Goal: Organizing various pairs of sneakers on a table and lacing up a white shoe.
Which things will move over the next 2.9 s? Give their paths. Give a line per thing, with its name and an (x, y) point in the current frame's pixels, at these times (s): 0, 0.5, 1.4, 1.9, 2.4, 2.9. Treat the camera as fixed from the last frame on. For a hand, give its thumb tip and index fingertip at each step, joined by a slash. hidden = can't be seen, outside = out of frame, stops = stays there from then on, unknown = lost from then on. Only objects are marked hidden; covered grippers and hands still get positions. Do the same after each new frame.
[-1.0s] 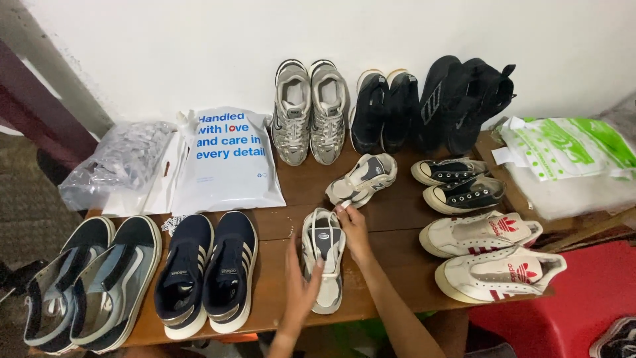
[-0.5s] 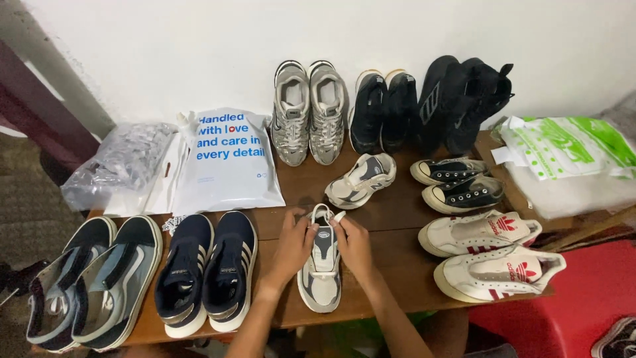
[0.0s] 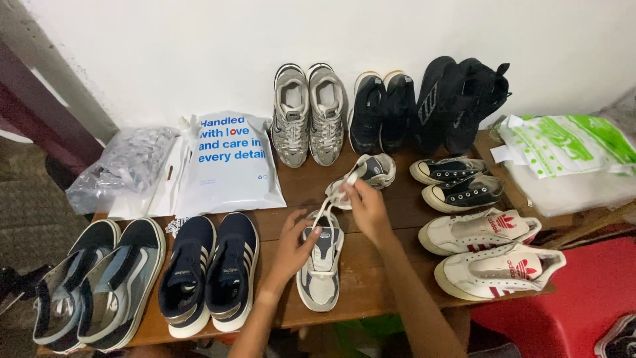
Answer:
white shoelace: (327, 205) (324, 205) (315, 222) (310, 224) (324, 243) (343, 262)
left hand: (320, 227)/(318, 225) (336, 227)/(347, 237) (327, 230)/(344, 244) (312, 228)/(330, 233) (300, 220)/(316, 222) (285, 257)/(278, 262)
right hand: (347, 186)/(339, 193) (315, 180)/(317, 193) (282, 173)/(280, 189) (319, 206)/(307, 209) (358, 228)/(354, 240) (498, 188)/(488, 183)

